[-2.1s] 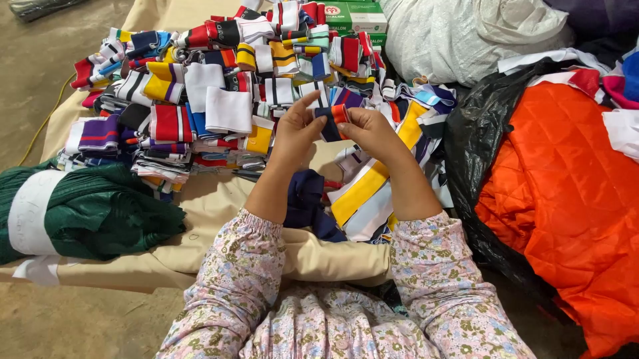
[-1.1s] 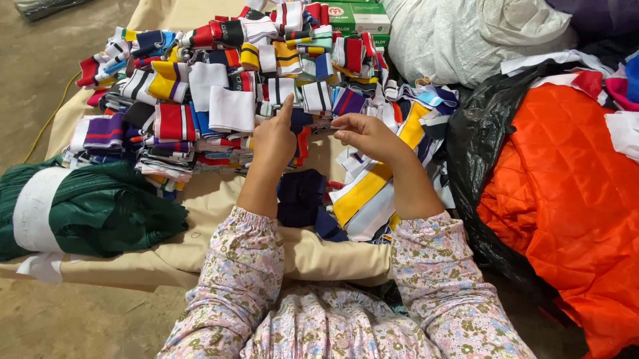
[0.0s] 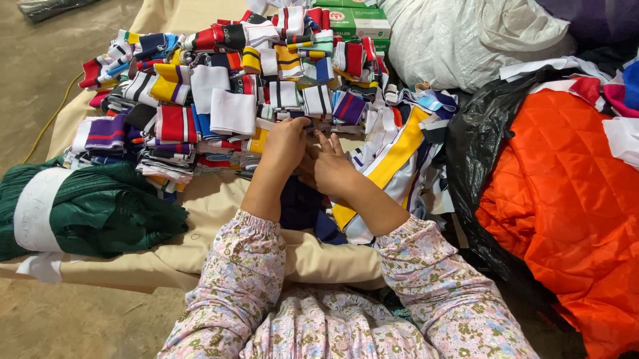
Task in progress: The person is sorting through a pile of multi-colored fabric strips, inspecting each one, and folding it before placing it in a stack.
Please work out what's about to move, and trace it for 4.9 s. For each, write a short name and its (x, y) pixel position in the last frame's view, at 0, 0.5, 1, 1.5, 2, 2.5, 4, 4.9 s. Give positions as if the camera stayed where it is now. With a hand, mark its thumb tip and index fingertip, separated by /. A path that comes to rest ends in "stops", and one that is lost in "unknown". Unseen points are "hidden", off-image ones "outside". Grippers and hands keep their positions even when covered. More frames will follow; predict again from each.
white fabric strip with purple stripes: hidden hidden hidden hidden (371, 160) (359, 154) (334, 156) (333, 147)
long yellow fabric strip: (389, 165) (389, 165) (389, 165) (375, 180) (379, 177) (367, 169) (353, 186) (362, 199)
left hand: (304, 130)/(310, 122) (313, 130)/(309, 130) (313, 129)/(312, 128) (317, 129)/(317, 125) (323, 127)/(330, 120) (362, 150)/(365, 124) (325, 120)/(331, 122) (327, 114)/(334, 119)
right hand: (313, 183)/(300, 159) (291, 184)/(292, 154) (294, 182)/(294, 150) (389, 128)/(400, 115) (405, 115)/(415, 123) (377, 102)/(387, 114) (358, 144)/(352, 124) (404, 88)/(400, 94)

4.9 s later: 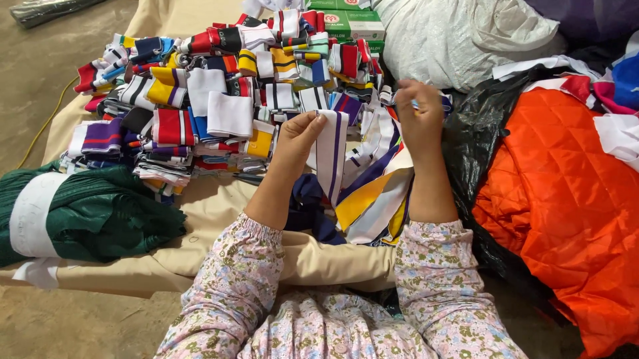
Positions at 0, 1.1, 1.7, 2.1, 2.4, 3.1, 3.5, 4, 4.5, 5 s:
white fabric strip with purple stripes: (330, 150) (357, 116) (345, 144) (336, 141) (343, 138) (379, 114) (328, 132) (334, 132) (332, 135) (326, 128)
left hand: (324, 118)/(331, 122) (333, 126)/(332, 119) (328, 135)/(341, 127) (321, 116)/(339, 118) (341, 130)/(332, 98) (334, 132)/(336, 133) (325, 121)/(326, 117) (331, 128)/(333, 117) (316, 115)/(328, 120) (327, 128)/(327, 120)
right hand: (400, 91)/(397, 97) (400, 97)/(395, 89) (364, 123)/(341, 133) (342, 132)/(349, 107) (350, 116)/(347, 108) (430, 83)/(429, 79) (346, 116)/(341, 134) (351, 116)/(349, 120) (352, 124)/(355, 131) (341, 135)/(345, 144)

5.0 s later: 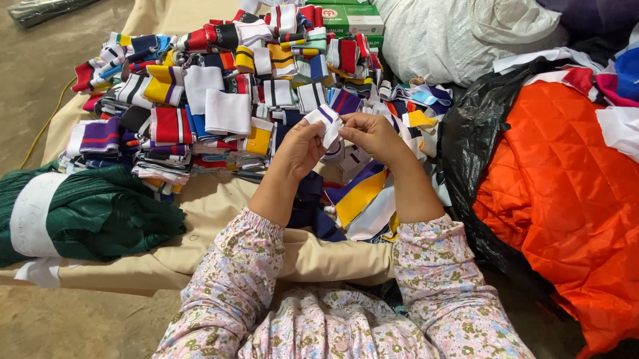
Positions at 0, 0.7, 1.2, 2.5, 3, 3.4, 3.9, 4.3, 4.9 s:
white fabric strip with purple stripes: (326, 125) (340, 135) (335, 132) (338, 135) (329, 124) (326, 132) (321, 124) (329, 133) (337, 134)
left hand: (326, 125)/(326, 117) (335, 120)/(332, 121) (335, 120)/(340, 120) (336, 127)/(342, 123) (327, 119)/(326, 120) (318, 111)/(322, 107) (326, 119)/(323, 115) (316, 108)/(325, 126) (343, 119)/(346, 111)
right hand: (341, 132)/(345, 141) (345, 112)/(348, 124) (341, 111)/(346, 108) (336, 136)/(334, 114) (328, 142)/(341, 107) (333, 133)/(338, 130) (314, 143)/(334, 124) (342, 121)/(338, 130) (344, 116)/(342, 108)

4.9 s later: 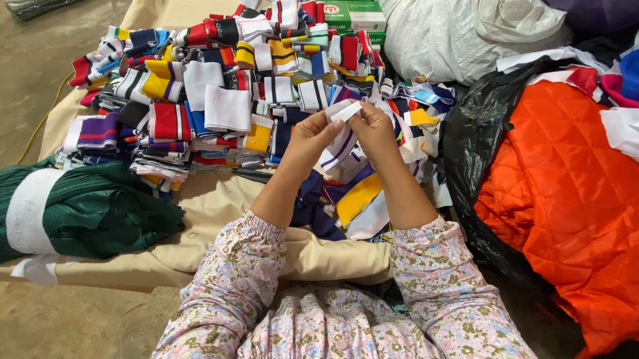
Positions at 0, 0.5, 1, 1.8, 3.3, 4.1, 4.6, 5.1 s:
white fabric strip with purple stripes: (339, 133) (339, 136) (363, 104) (353, 142) (336, 144) (346, 133) (334, 145) (339, 134)
left hand: (345, 118)/(348, 109) (336, 118)/(343, 103) (326, 127)/(333, 121) (342, 141)/(348, 140) (324, 112)/(338, 119) (342, 124)/(348, 108) (328, 116)/(335, 125) (331, 118)/(339, 113)
right hand: (346, 115)/(344, 106) (341, 123)/(342, 113) (412, 83)/(412, 76) (361, 105)/(361, 106) (337, 134)/(337, 124) (353, 111)/(353, 99) (341, 134)/(335, 122) (358, 111)/(351, 85)

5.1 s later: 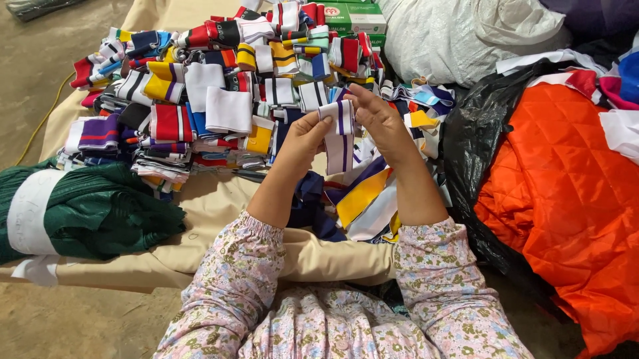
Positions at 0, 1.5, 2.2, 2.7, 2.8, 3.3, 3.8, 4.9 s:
white fabric strip with purple stripes: (338, 135) (338, 133) (339, 131) (335, 123) (335, 122) (337, 128) (312, 111) (293, 138)
left hand: (331, 119)/(338, 114) (334, 123)/(338, 118) (332, 126)/(339, 130) (327, 119)/(331, 114) (327, 119)/(331, 112) (332, 126)/(336, 118) (300, 113)/(305, 101) (279, 128)/(282, 109)
right hand: (358, 112)/(351, 86) (360, 116)/(355, 95) (345, 127)/(343, 117) (359, 123)/(342, 108) (359, 109)/(348, 97) (345, 127)/(339, 128) (344, 127)/(339, 122) (340, 133)/(334, 129)

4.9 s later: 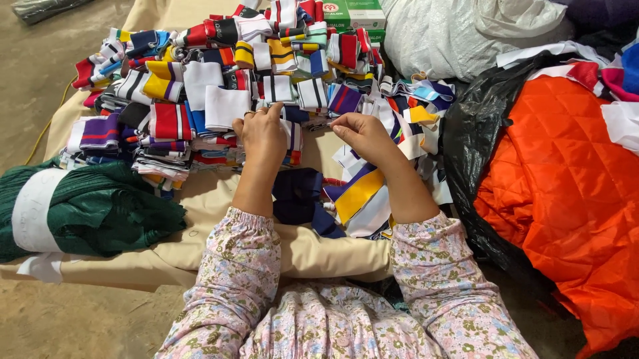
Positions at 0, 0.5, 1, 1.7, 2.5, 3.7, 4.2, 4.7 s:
white fabric strip with black stripe: hidden (377, 122) (371, 121) (376, 123) (349, 140) (349, 123) (313, 128) (357, 132)
left hand: (277, 125)/(279, 107) (296, 135)/(305, 130) (292, 139)/(302, 129) (314, 128)/(322, 120) (354, 146)/(362, 143) (360, 167)/(362, 169) (322, 115)/(327, 100) (339, 181)/(357, 179)
right hand: (337, 129)/(330, 126) (325, 146)/(317, 141) (365, 106)/(360, 103) (387, 129)/(389, 129) (345, 111)/(349, 115) (366, 98)/(359, 97) (344, 108)/(330, 129) (355, 100)/(343, 93)

